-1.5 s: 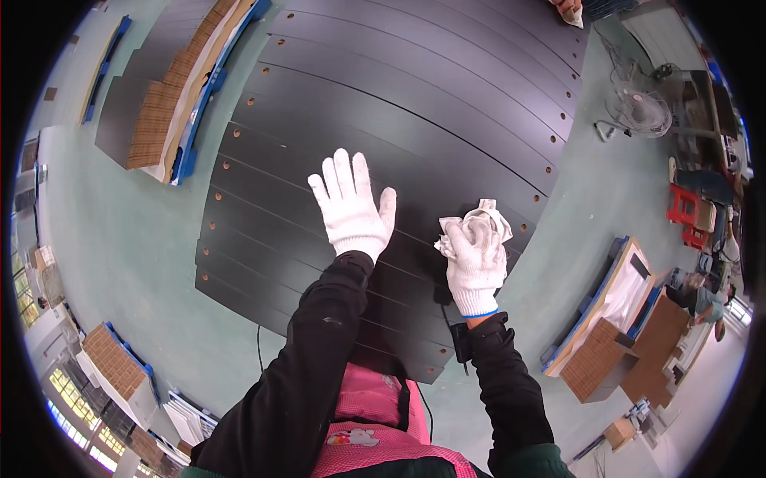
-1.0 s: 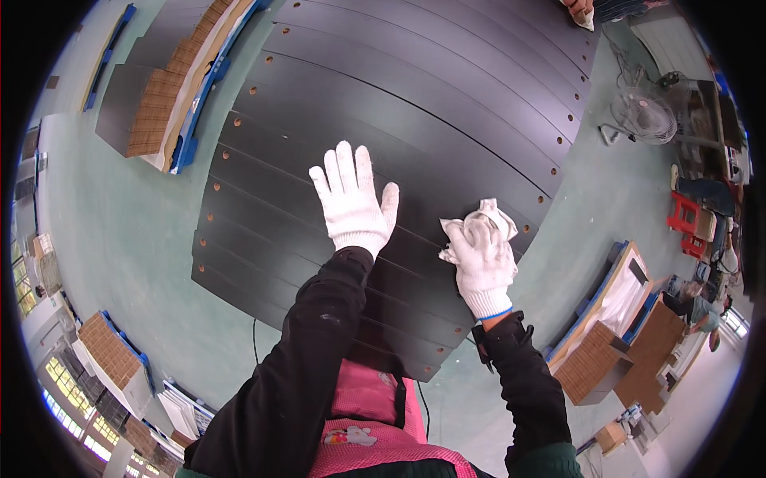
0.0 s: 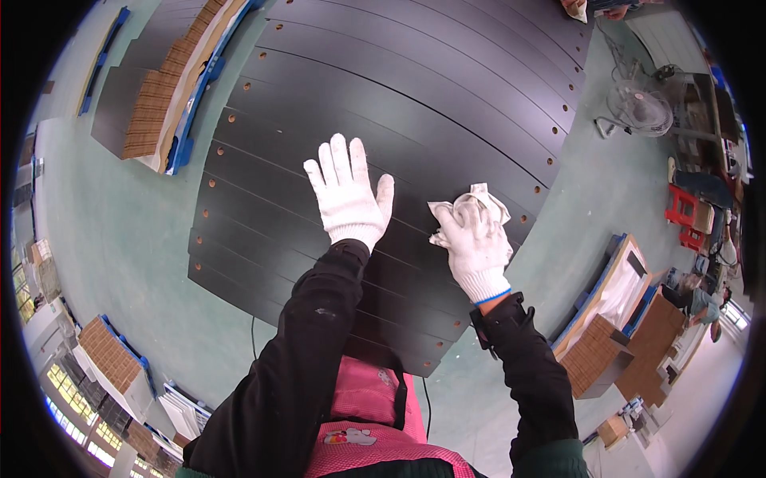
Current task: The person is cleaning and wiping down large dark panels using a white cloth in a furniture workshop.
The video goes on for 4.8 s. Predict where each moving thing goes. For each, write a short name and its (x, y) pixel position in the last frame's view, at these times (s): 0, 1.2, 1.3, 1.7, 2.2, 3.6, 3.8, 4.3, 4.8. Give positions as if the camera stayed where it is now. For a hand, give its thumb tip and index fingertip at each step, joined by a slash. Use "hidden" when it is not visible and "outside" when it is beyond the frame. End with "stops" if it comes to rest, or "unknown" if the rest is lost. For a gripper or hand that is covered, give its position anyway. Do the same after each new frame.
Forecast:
white wiping cloth: (473, 208) (499, 170) (483, 158) (482, 238) (467, 229) (462, 230) (456, 229) (470, 232) (441, 193)
left hand: (385, 175)/(352, 139) (344, 171)/(339, 141) (354, 171)/(350, 140) (355, 169)/(346, 139) (362, 168)/(353, 139) (364, 169)/(353, 139) unknown
right hand: (449, 234)/(441, 210) (473, 175)/(472, 159) (482, 160)/(487, 149) (475, 243)/(474, 225) (451, 211)/(475, 223) (447, 208)/(469, 215) (444, 208)/(466, 214) (451, 210)/(471, 217) (451, 168)/(462, 143)

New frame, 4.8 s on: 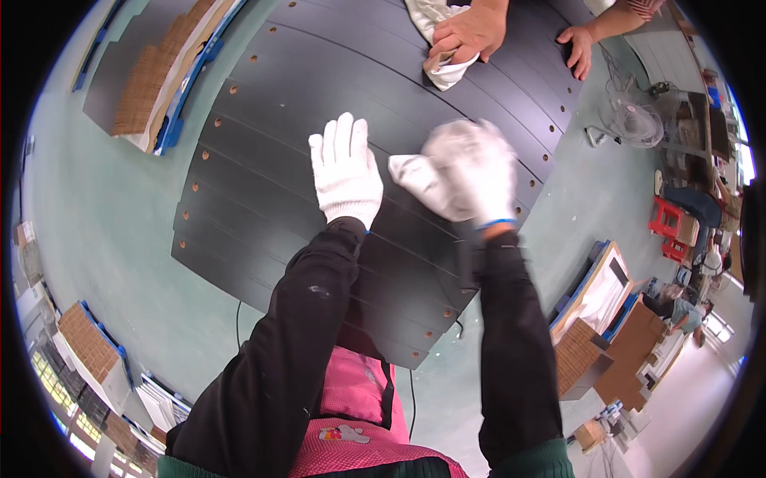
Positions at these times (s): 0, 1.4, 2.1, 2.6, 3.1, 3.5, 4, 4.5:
white wiping cloth: (433, 179) (532, 263) (388, 135) (321, 183) (327, 140) (340, 130) stops
left hand: (362, 152)/(356, 121) (349, 153)/(350, 128) (231, 121)/(208, 105) (223, 116)/(213, 98) (237, 115)/(229, 94) stops
right hand: (444, 155)/(456, 132) (539, 245)/(544, 235) (395, 148)/(411, 127) (340, 187)/(334, 177) (317, 124)/(341, 116) (305, 112)/(345, 113) (308, 112)/(345, 115) (301, 114)/(339, 116)

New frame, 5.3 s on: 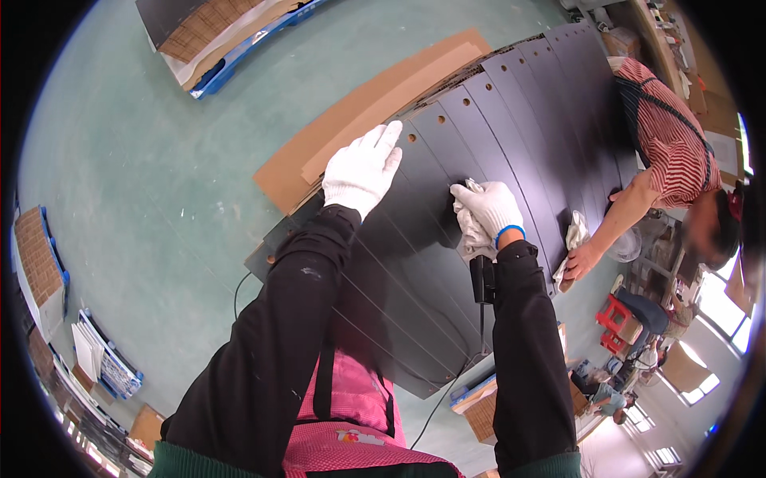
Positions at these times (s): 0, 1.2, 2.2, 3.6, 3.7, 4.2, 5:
white wiping cloth: (470, 225) (470, 226) (468, 223) (416, 184) (428, 198) (446, 211) (449, 207)
left hand: (392, 151)/(392, 122) (396, 151)/(395, 122) (396, 152)/(393, 123) (370, 146)/(372, 128) (375, 144)/(376, 127) (393, 153)/(378, 122) (399, 155)/(387, 127)
right hand: (451, 187)/(458, 201) (455, 185)/(463, 201) (450, 184)/(462, 200) (411, 181)/(422, 169) (423, 192)/(433, 180) (436, 210)/(444, 197) (450, 191)/(458, 186)

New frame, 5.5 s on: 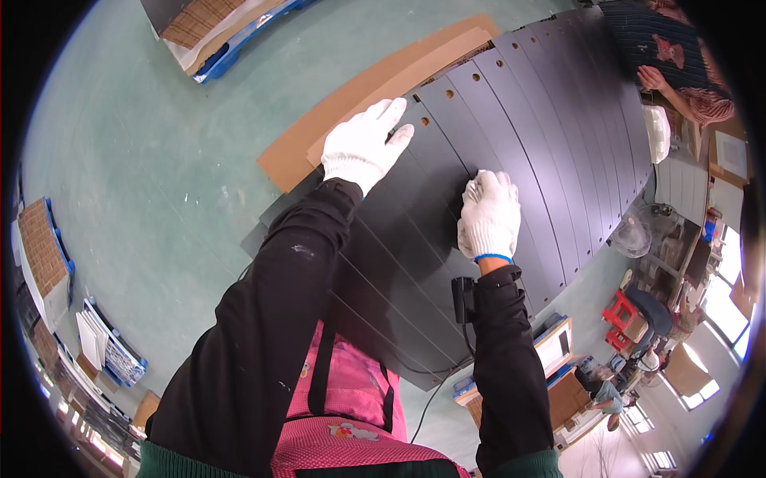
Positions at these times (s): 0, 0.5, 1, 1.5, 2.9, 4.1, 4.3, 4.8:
white wiping cloth: (470, 197) (462, 178) (445, 273) (421, 271) (480, 397) (376, 408) (400, 403) (417, 429)
right hand: (470, 184)/(475, 182) (463, 169)/(468, 169) (449, 237)/(455, 237) (427, 235)/(439, 234) (491, 369)/(494, 365) (372, 392)/(375, 388) (399, 391)/(399, 385) (415, 414)/(410, 414)

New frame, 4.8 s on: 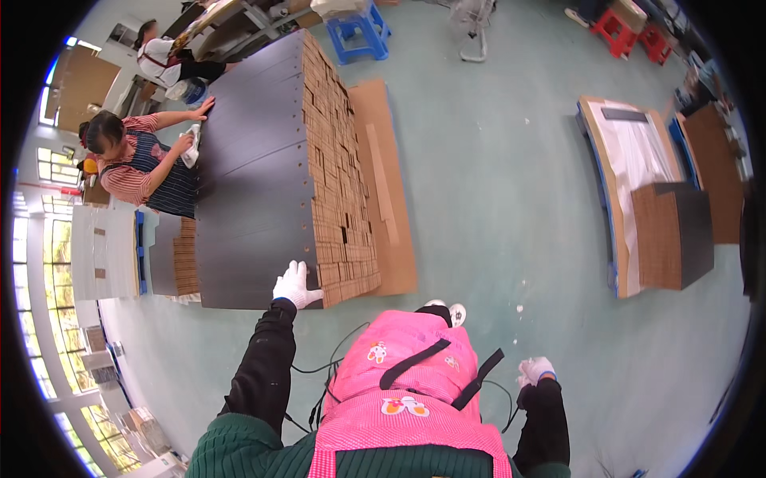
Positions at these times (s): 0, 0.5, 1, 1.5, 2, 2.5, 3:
white wiping cloth: (527, 373) (525, 279) (538, 115) outside outside outside outside
left hand: (315, 298)/(297, 270) (373, 191)/(364, 200) (388, 94)/(381, 108) (355, 63)/(354, 76) (319, 20)/(321, 29) (313, 51)/(320, 58) (298, 39)/(304, 46)
right hand: (516, 359)/(520, 364) (512, 283)/(512, 281) (533, 121)/(535, 126) outside/(441, 1) outside outside outside

